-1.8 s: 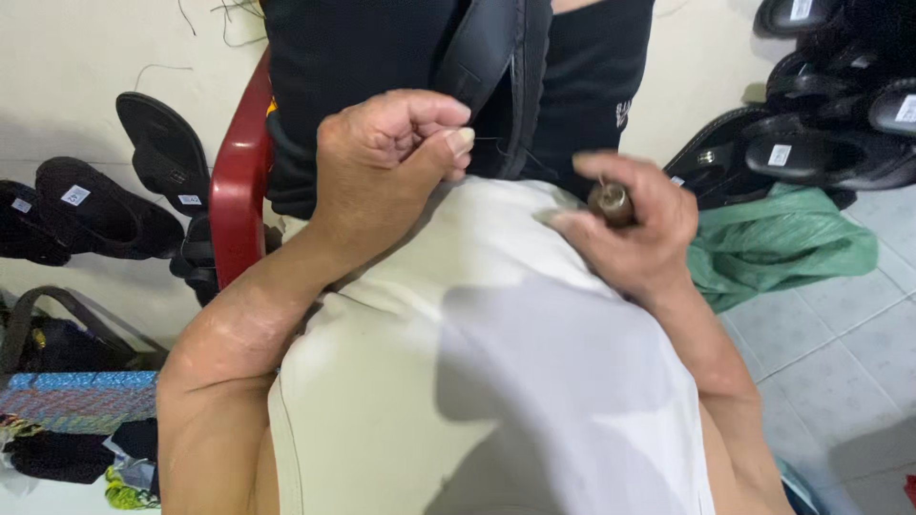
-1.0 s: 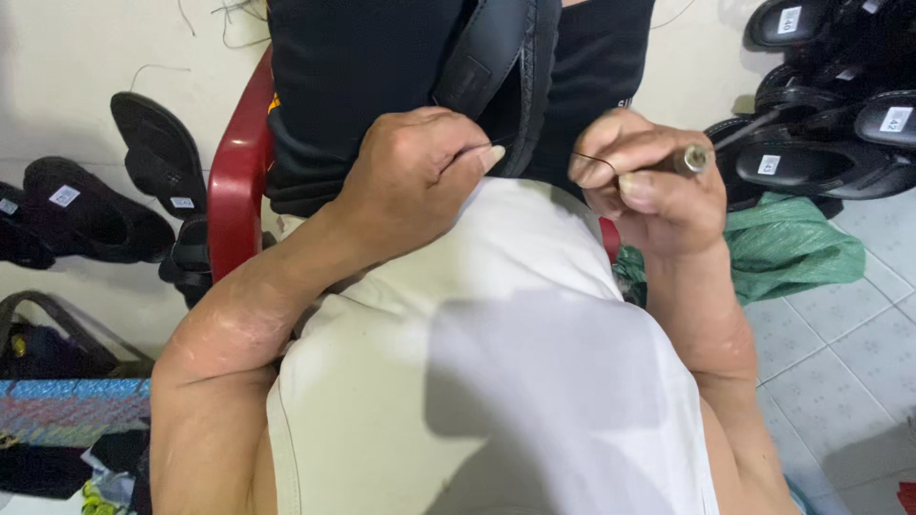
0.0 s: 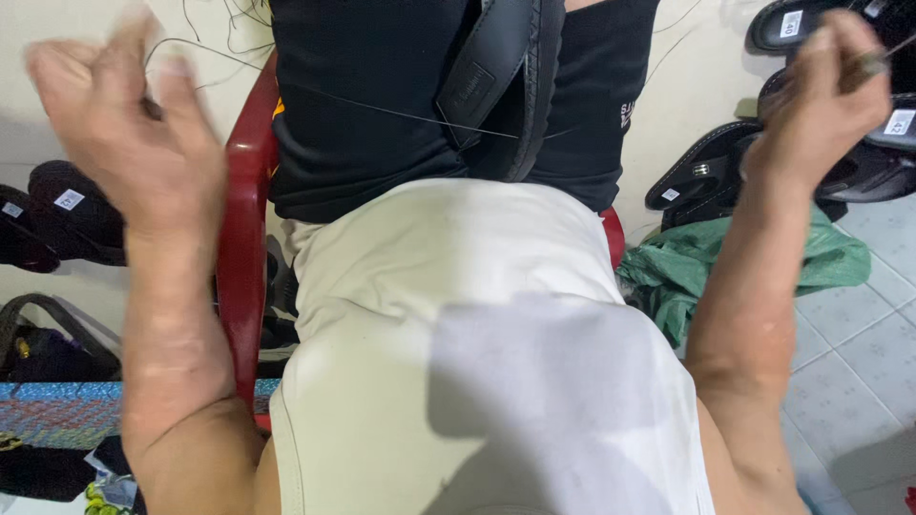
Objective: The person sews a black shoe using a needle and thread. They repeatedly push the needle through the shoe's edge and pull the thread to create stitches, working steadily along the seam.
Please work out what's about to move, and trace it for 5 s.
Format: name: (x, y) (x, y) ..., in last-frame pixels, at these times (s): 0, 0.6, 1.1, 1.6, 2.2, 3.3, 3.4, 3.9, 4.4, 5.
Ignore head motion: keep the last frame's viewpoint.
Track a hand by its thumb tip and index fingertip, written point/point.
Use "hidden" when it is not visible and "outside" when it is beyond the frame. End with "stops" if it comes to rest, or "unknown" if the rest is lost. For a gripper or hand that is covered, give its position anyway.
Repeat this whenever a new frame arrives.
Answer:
black sandal: (510, 83) (510, 83) (510, 83) (510, 83) (522, 68) (498, 70) (490, 63) (514, 53) (514, 62) (514, 62)
stitching awl with brass collar: (869, 66) (676, 100) (674, 159) (578, 155) (576, 140) (548, 134) (551, 132) (550, 125) (618, 205) (651, 203)
black sewing thread: (479, 132) (553, 148) (560, 143) (468, 138) (502, 137) hidden hidden (504, 122) (554, 147) (559, 160)
left hand: (171, 58)/(149, 14) (454, 162)/(479, 186) (520, 146)/(547, 117) (149, 108)/(85, 99) (527, 170)/(506, 87) (490, 168)/(470, 176) (489, 183)/(482, 191) (498, 129)/(490, 125) (519, 109)/(519, 99) (498, 111)/(469, 151)
right hand: (818, 36)/(827, 17) (633, 106)/(604, 120) (588, 146)/(622, 187) (569, 164)/(571, 146) (615, 130)/(570, 139) (549, 135)/(549, 130) (543, 136)/(550, 126) (540, 134)/(552, 125) (619, 209)/(622, 210) (578, 209)/(584, 219)

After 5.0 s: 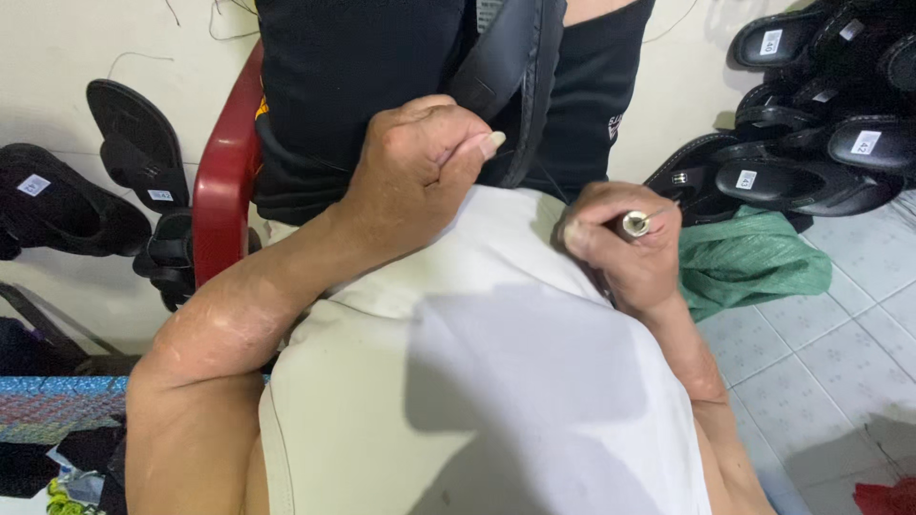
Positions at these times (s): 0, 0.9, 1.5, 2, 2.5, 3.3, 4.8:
stitching awl with brass collar: (634, 225) (791, 14) (702, 94) (635, 154) (661, 114) (567, 168) (532, 136)
black sewing thread: (550, 180) (543, 126) (486, 137) (493, 148) (497, 153) (456, 140) hidden
left hand: (492, 132)/(462, 169) (441, 147)/(414, 177) (187, 94)/(193, 111) (464, 204)/(448, 198) (471, 162)/(453, 200) (133, 118)/(75, 138) (515, 173)/(497, 99)
right hand: (565, 227)/(571, 236) (717, 23)/(728, 35) (885, 56)/outside (584, 150)/(556, 115) (596, 122)/(613, 157) (563, 180)/(565, 162) (535, 127)/(530, 132)

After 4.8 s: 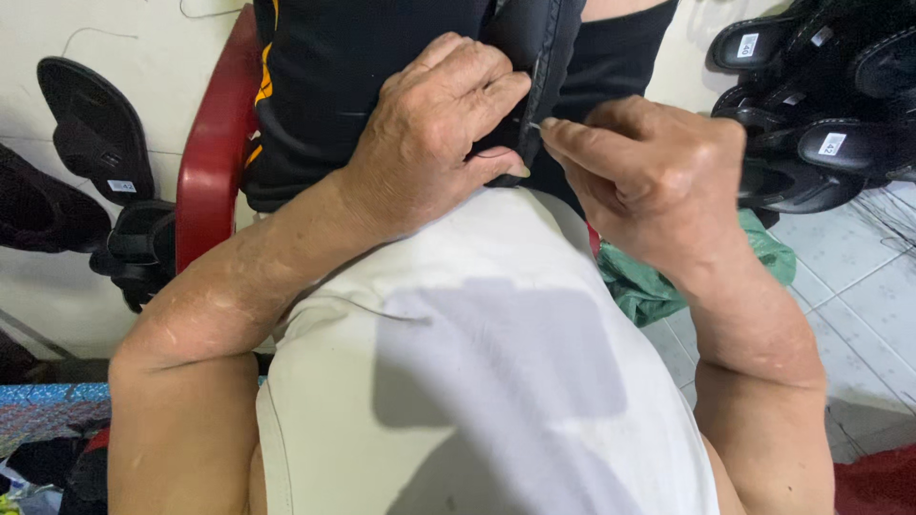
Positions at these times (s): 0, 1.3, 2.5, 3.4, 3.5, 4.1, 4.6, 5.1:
black sandal: (538, 69) (577, 26) (541, 55) stops
stitching awl with brass collar: (552, 132) (574, 125) (609, 200) (717, 181) (727, 159) (758, 128) (775, 112) (714, 90)
black sewing thread: hidden (527, 99) (563, 147) (543, 121) (613, 138) (560, 109) (490, 111) (559, 129)
left hand: (529, 169)/(521, 92) (530, 114)/(537, 108) (537, 115)/(534, 97) (513, 131)/(500, 142) (515, 135)/(481, 168) (484, 120)/(435, 172) (431, 131)/outside (516, 121)/(509, 158)
right hand: (555, 122)/(551, 127) (568, 129)/(578, 131) (609, 200)/(608, 204) (645, 188)/(618, 162) (648, 175)/(625, 148) outside/(809, 10) (730, 77)/(714, 93) (666, 91)/(636, 121)

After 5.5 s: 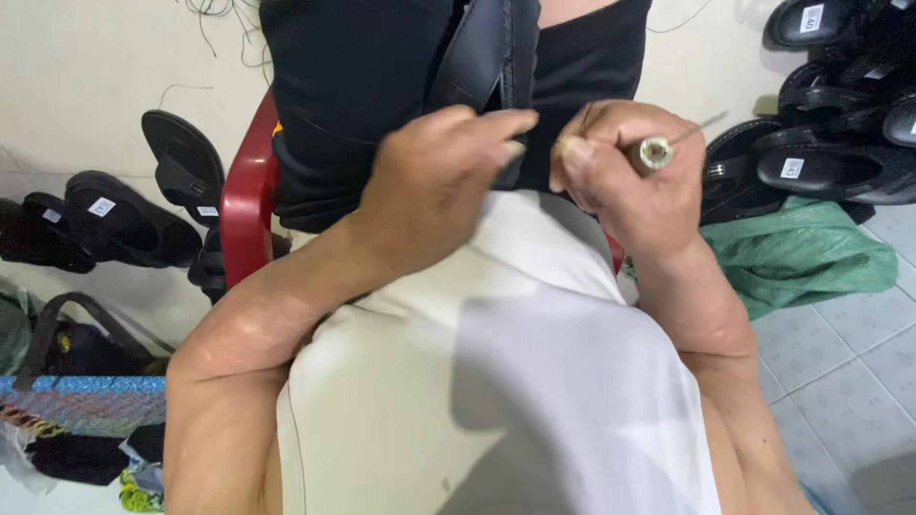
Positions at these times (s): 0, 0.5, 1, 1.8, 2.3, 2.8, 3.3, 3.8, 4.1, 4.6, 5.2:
black sandal: (494, 69) (494, 69) (506, 75) (497, 71) (477, 85) (500, 67) (491, 81) stops
stitching awl with brass collar: (653, 153) (564, 153) (556, 144) (523, 129) (536, 135) (543, 129) (569, 162) (597, 192) (642, 232) (647, 130) (655, 135)
black sewing thread: (551, 140) (467, 144) (489, 144) hidden hidden (494, 128) (524, 132) (491, 137) (548, 175) (498, 149) (484, 123)
left hand: (503, 149)/(527, 122) (186, 146)/(130, 138) (517, 175)/(484, 108) (513, 170)/(470, 112) (478, 176)/(455, 188) (484, 133)/(480, 123) (512, 128)/(506, 121) (464, 144)/(473, 153) (487, 120)/(498, 146) (471, 170)/(466, 202) (349, 129)/(341, 165)
right hand: (569, 138)/(592, 191) (563, 164)/(560, 147) (562, 148)/(557, 141) (534, 116)/(520, 124) (534, 134)/(540, 132) (536, 136)/(546, 129) (569, 170)/(577, 162) (539, 171)/(554, 155) (561, 244)/(576, 246) (568, 174)/(538, 152) outside

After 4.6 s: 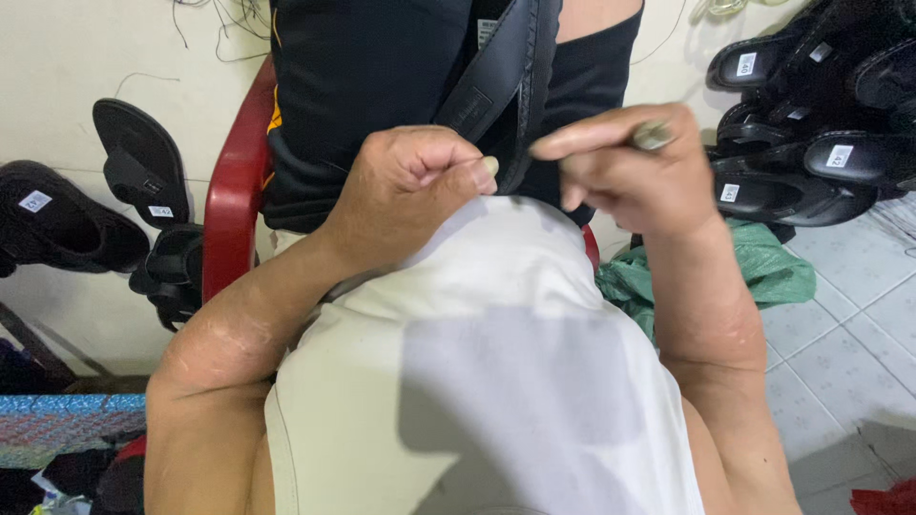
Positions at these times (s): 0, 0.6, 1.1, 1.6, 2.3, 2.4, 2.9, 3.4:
black sandal: (508, 86) (508, 86) (508, 86) (508, 86) (508, 86) (508, 86) (524, 73) (525, 65)
stitching awl with brass collar: (651, 136) (648, 143) (647, 148) (664, 91) (594, 149) (566, 153) (572, 137) (547, 124)
black sewing thread: (515, 146) (479, 126) (492, 129) (500, 140) (465, 138) (460, 141) (506, 134) hidden
left hand: (492, 164)/(482, 195) (363, 120)/(350, 155) (448, 188)/(426, 99) (468, 143)/(443, 182) (137, 103)/(150, 133) (133, 135)/(76, 136) (526, 164)/(508, 94) (521, 159)/(504, 97)
right hand: (577, 173)/(550, 152) outside (595, 138)/(571, 127) (601, 100)/(614, 135) (597, 165)/(599, 134) (563, 166)/(566, 146) (579, 138)/(570, 134) (568, 109)/(548, 126)

